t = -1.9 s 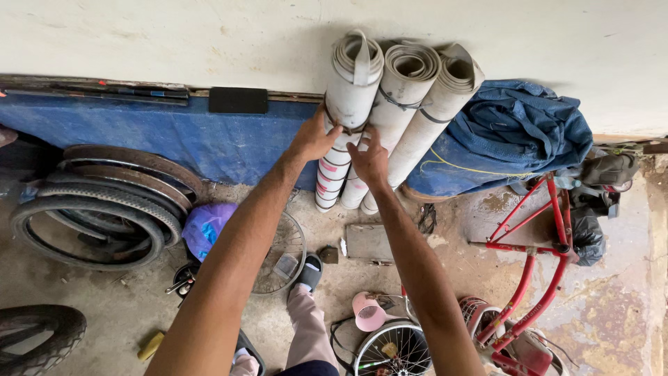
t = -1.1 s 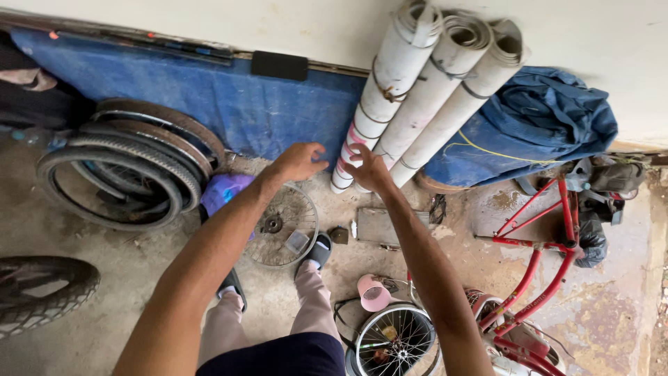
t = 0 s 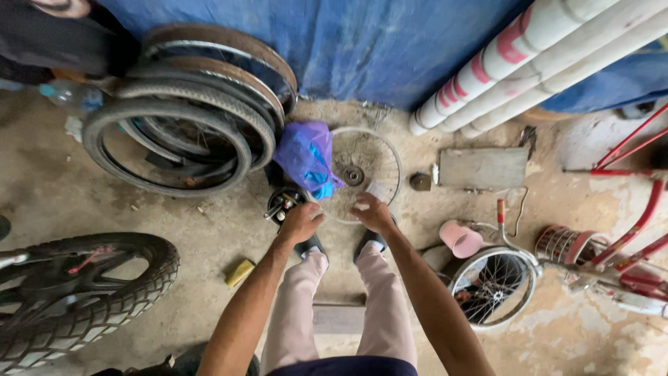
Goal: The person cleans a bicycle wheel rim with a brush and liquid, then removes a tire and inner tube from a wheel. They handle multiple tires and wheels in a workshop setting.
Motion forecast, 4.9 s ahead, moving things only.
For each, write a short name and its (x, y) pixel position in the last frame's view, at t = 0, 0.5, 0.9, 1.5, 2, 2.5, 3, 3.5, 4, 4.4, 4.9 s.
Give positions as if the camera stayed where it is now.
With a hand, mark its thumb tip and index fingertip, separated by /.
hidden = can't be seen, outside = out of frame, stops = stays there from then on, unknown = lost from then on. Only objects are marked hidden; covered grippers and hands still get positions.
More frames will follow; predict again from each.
purple plastic bag: (307, 157) (307, 157) (297, 140) (362, 171) (415, 212) (424, 226) (420, 224) (399, 243) stops
dusty spoked wheel with dark hub: (354, 175) (354, 175) (354, 175) (354, 175) (354, 175) (354, 175) (354, 175) (354, 175) (356, 182) (359, 191) (361, 204)
left hand: (325, 215)/(318, 207) (320, 190)/(306, 173) (324, 185)/(315, 170) (359, 213)/(353, 205) (378, 226)/(374, 217) (366, 215)/(362, 207) (370, 203)/(368, 196) (362, 186)/(362, 175) (351, 197)/(356, 170) (351, 200)/(362, 177) (349, 213)/(363, 193)
right hand: (351, 211)/(359, 195) (315, 177)/(339, 156) (321, 162)/(324, 165) (394, 196)/(394, 197) (437, 227)/(439, 230) (437, 237)/(439, 243) (417, 218)/(433, 204) (386, 196)/(387, 181) (360, 196)/(360, 168) (361, 204)/(363, 186) (360, 216)/(365, 197)

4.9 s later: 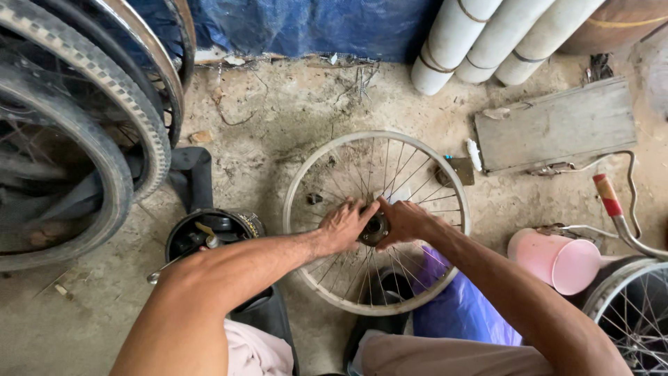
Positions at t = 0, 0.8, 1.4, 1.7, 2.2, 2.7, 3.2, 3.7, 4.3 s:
dusty spoked wheel with dark hub: (375, 223) (384, 231) (377, 237) stops
black can of tools: (212, 240) (212, 240) (216, 260) (222, 257) (228, 250) (223, 234) (223, 234) hidden hidden
left hand: (354, 247)/(376, 201) (310, 195)/(312, 178) (208, 256)/(221, 229) (216, 243)/(210, 221) (218, 236)/(203, 213) (251, 178)/(241, 159) (404, 182)/(405, 164) (558, 328)/(569, 316) outside
right hand: (379, 251)/(381, 207) (373, 229)/(376, 204) (237, 261)/(228, 231) (238, 260)/(226, 224) (243, 244)/(228, 219) (268, 189)/(254, 172) (482, 213)/(481, 184) outside outside

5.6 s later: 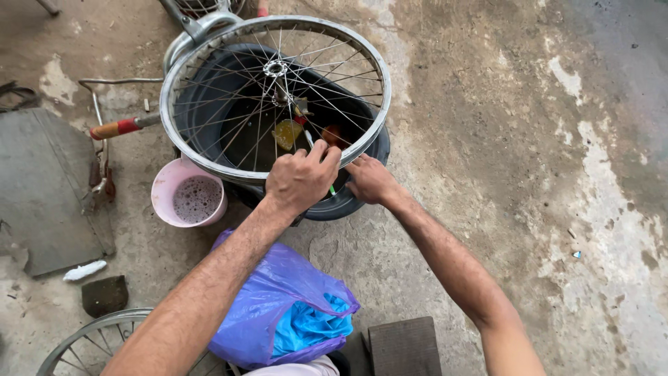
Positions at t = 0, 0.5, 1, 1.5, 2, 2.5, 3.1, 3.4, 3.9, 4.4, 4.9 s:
black brush with red collar: (303, 122) (303, 122) (303, 122) (303, 122) (303, 122) (323, 136) (384, 168) (432, 140) (414, 150) (425, 110) (174, 88)
left hand: (334, 159)/(324, 159) (343, 159)/(342, 149) (350, 153)/(345, 143) (344, 156)/(338, 147) (337, 159)/(327, 150) (336, 162)/(325, 155) (331, 180)/(324, 170) (322, 189)/(317, 177) (328, 174)/(320, 159) (316, 165)/(306, 162) (147, 206)/(142, 202)
right hand: (348, 186)/(345, 168) (323, 156)/(318, 139) (320, 158)/(324, 152) (318, 164)/(321, 154) (312, 144)/(311, 134) (328, 159)/(325, 143) (402, 173)/(384, 165) (447, 161)/(451, 164) (418, 167)/(423, 166) (426, 130)/(431, 128) (233, 107)/(235, 84)

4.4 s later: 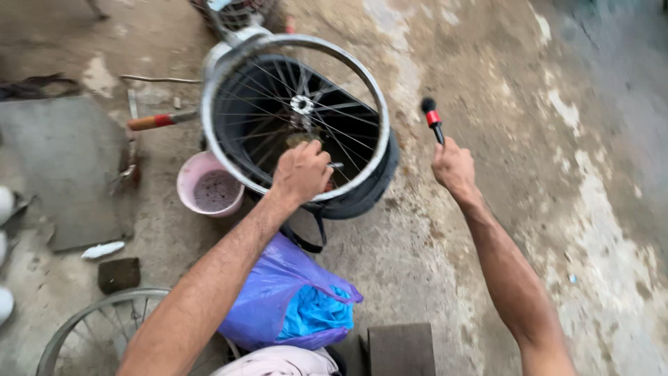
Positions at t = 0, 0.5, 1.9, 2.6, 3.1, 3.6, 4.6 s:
purple plastic bag: (287, 298) (287, 298) (287, 298) (287, 298) (287, 298) (267, 279) (267, 267)
black brush with red collar: (435, 125) (151, 122) outside outside outside outside outside
crumpled white scrap: (103, 250) (103, 250) (103, 250) (96, 269) (83, 273) (186, 251) hidden
left hand: (331, 169)/(322, 166) (175, 195)/(171, 191) outside (62, 375)/(62, 372) (104, 341)/(102, 334) (261, 361)/(261, 348) (212, 328)/(200, 282)
right hand: (436, 144)/(441, 143) (265, 108)/(267, 89) (78, 283)/(80, 271) (99, 269)/(95, 259) (83, 273)/(81, 262) (183, 260)/(185, 244) (218, 277)/(228, 261)

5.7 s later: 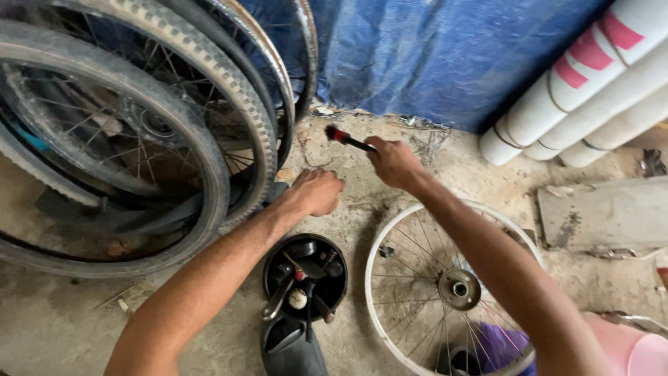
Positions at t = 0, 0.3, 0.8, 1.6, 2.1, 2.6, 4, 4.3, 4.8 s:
black brush with red collar: (351, 141) (306, 126) (325, 116) (325, 113) (361, 135) (365, 137) (367, 178) (375, 207) (407, 214)
small orange and white wrapper: hidden hidden hidden (325, 128) (323, 147) stops
left hand: (332, 199)/(334, 192) (319, 200)/(318, 193) (321, 199)/(320, 189) (312, 178)/(311, 172) (316, 123)/(308, 114) (309, 126)/(303, 111) (337, 188)/(335, 186) (324, 250)/(326, 244) (333, 268)/(333, 259)
right hand: (369, 152)/(366, 147) (319, 133)/(313, 127) (344, 126)/(338, 123) (344, 122)/(340, 116) (383, 141)/(380, 136) (387, 145)/(383, 140) (391, 181)/(386, 185) (403, 205)/(397, 206) (434, 214)/(427, 211)

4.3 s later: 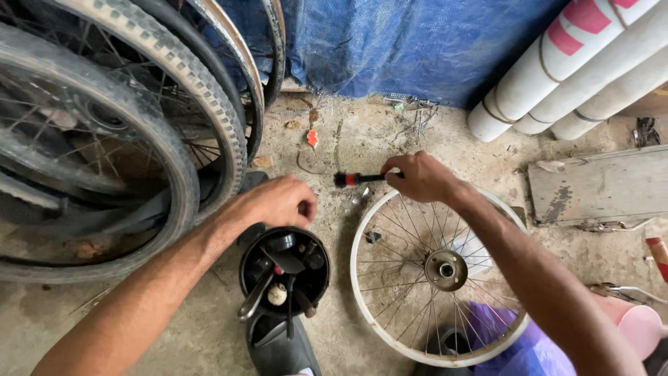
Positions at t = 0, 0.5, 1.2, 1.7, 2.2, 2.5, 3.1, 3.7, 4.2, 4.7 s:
black brush with red collar: (362, 179) (394, 185) (419, 162) (466, 158) (413, 90) (458, 107) (422, 116) (481, 103) (486, 134) (559, 153)
left hand: (306, 223)/(309, 217) (315, 241)/(316, 232) (355, 195)/(355, 190) (321, 198)/(316, 192) (358, 147)/(359, 139) (359, 147)/(359, 131) (371, 149)/(370, 137) (389, 155)/(387, 144) (408, 161)/(405, 156) (516, 175)/(514, 178)
right hand: (391, 176)/(385, 179) (423, 184)/(416, 182) (455, 168)/(447, 162) (496, 167)/(490, 165) (430, 102)/(423, 99) (473, 116)/(473, 125) (441, 122)/(434, 120) (507, 112)/(498, 110) (500, 143)/(495, 155) (603, 156)/(594, 172)

